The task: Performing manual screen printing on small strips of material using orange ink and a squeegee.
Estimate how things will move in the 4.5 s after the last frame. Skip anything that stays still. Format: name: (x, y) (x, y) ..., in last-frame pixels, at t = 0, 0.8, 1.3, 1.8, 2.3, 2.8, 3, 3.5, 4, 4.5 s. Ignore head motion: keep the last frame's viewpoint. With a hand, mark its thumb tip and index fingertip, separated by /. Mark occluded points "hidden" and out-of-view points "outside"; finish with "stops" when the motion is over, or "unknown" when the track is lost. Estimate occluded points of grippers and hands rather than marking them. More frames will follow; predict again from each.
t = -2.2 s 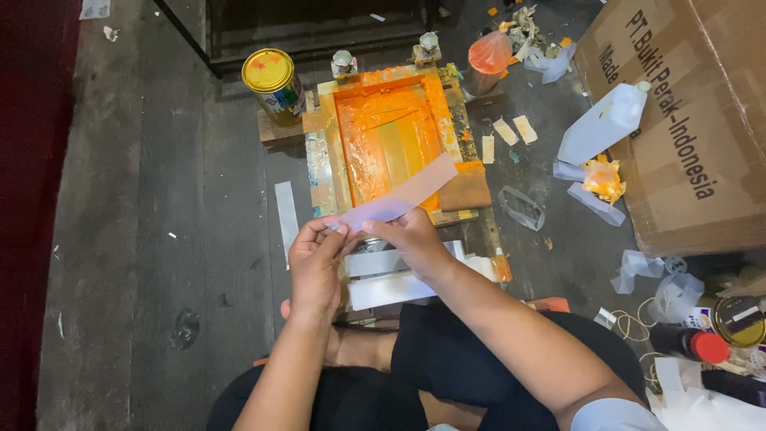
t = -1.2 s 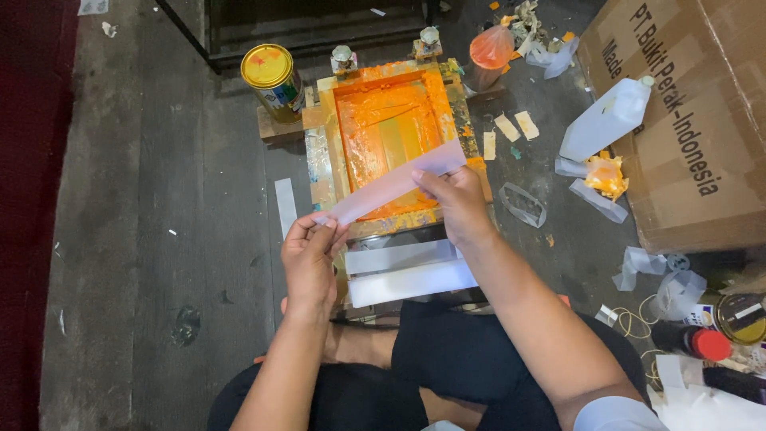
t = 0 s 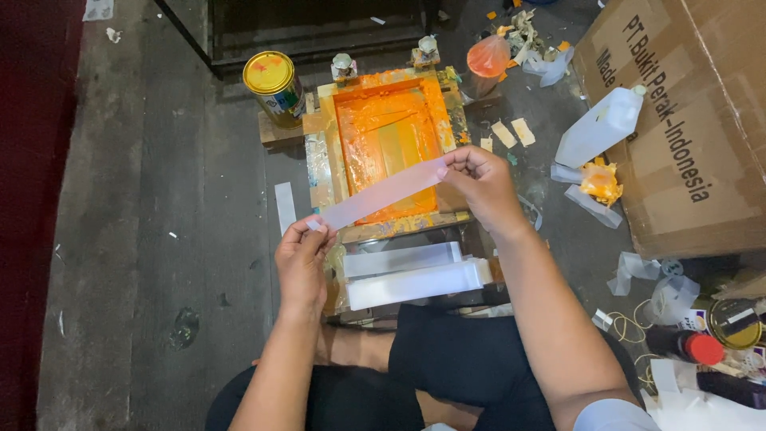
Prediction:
left hand: (323, 228)/(319, 220) (324, 226)/(324, 223) (319, 230)/(324, 213) (329, 228)/(313, 208) (330, 226)/(321, 218) (331, 227)/(323, 217) (331, 226)/(323, 218) (346, 231)/(338, 222) stops
right hand: (436, 172)/(439, 162) (443, 168)/(439, 157) (439, 171)/(446, 155) (444, 167)/(450, 150) (447, 166)/(452, 152) (434, 167)/(434, 156) (407, 186)/(412, 172) (354, 237)/(363, 219) (365, 226)/(372, 210) (383, 202)/(392, 188)

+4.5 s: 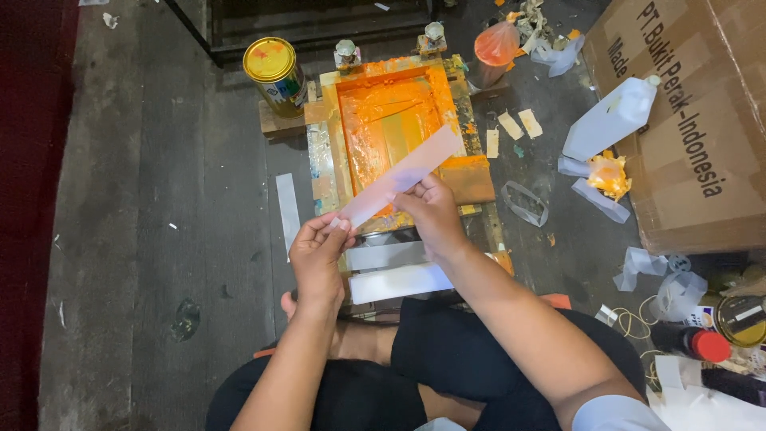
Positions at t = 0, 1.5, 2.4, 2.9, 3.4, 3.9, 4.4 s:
translucent white strip: (399, 180) (399, 181) (362, 152) (267, 180) (256, 215) (267, 218) (281, 220)
left hand: (346, 223)/(337, 215) (347, 223)/(338, 214) (284, 225)/(280, 222) (229, 248)/(237, 238) (227, 265)/(229, 271) (248, 258)/(256, 265) (253, 224)/(232, 199)
right hand: (387, 195)/(397, 180) (459, 146)/(470, 138) (411, 104)/(416, 96) (262, 131)/(252, 134) (238, 174)/(232, 175) (252, 198)/(242, 176) (243, 196)/(227, 167)

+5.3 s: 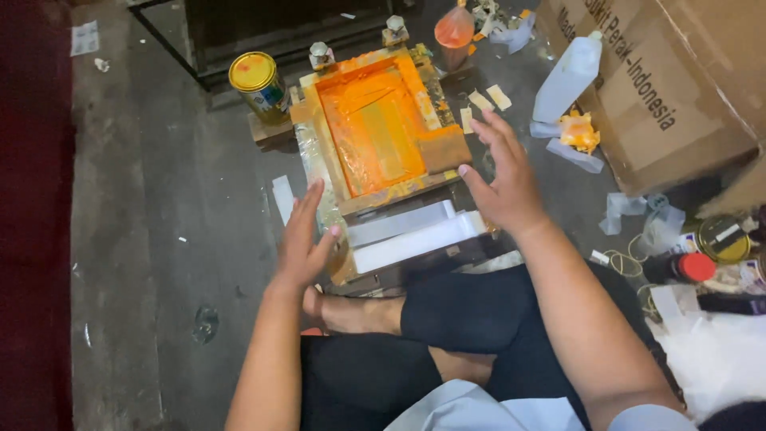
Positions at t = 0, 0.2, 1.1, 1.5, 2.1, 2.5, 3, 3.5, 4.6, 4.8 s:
translucent white strip: (400, 224) (400, 224) (427, 224) (425, 225) (425, 224) (424, 207) (406, 191) (376, 187) (447, 208) (449, 196)
left hand: (341, 229)/(324, 185) (350, 225)/(335, 185) (364, 236)/(364, 218) (369, 238)/(369, 221) (368, 233)/(369, 229) (361, 218)/(359, 214) (361, 212)/(358, 194) (409, 232)/(402, 199) (418, 258)/(425, 244) (417, 243)/(417, 242)
right hand: (465, 169)/(472, 128) (471, 180)/(482, 130) (492, 218)/(483, 208) (486, 219)/(478, 209) (485, 220)/(480, 212) (488, 207)/(476, 197) (464, 206)/(458, 197) (428, 243)/(425, 231) (465, 189)/(467, 185) (468, 182)/(470, 181)

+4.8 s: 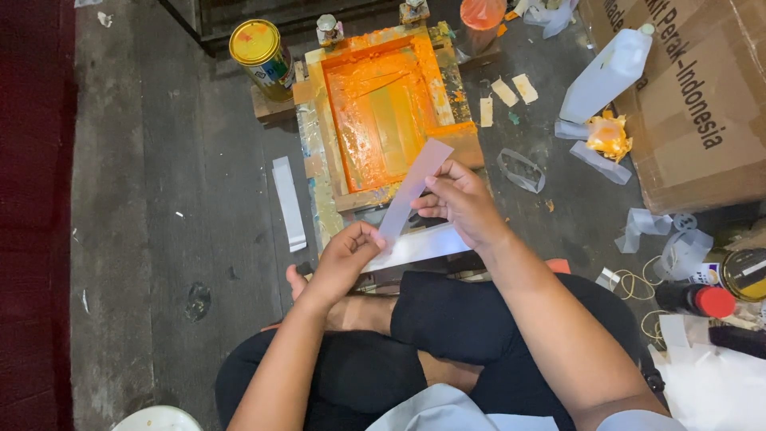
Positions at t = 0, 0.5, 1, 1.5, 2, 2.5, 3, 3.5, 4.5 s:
translucent white strip: (409, 194) (408, 204) (414, 207) (409, 205) (399, 225) (391, 216) (378, 238) (364, 252) (387, 218)
wooden screen frame with orange ink: (382, 117) (382, 117) (382, 117) (382, 117) (380, 117) (376, 104) (384, 116) (382, 117) (368, 72)
wooden squeegee: (458, 145) (458, 145) (458, 145) (458, 145) (446, 151) (452, 114) (441, 139) (453, 141) (451, 50)
left hand: (380, 242)/(382, 240) (389, 251)/(380, 237) (390, 253)/(387, 231) (385, 250)/(384, 233) (382, 254)/(381, 235) (369, 263)/(371, 240) (362, 256)/(367, 236) (350, 271)/(355, 253) (378, 235)/(379, 215)
right hand: (426, 179)/(429, 178) (440, 168)/(426, 159) (441, 171)/(441, 166) (439, 177)/(440, 152) (447, 190)/(446, 147) (447, 154)/(451, 135) (424, 165)/(429, 128) (443, 196)/(432, 158) (435, 98)/(449, 61)

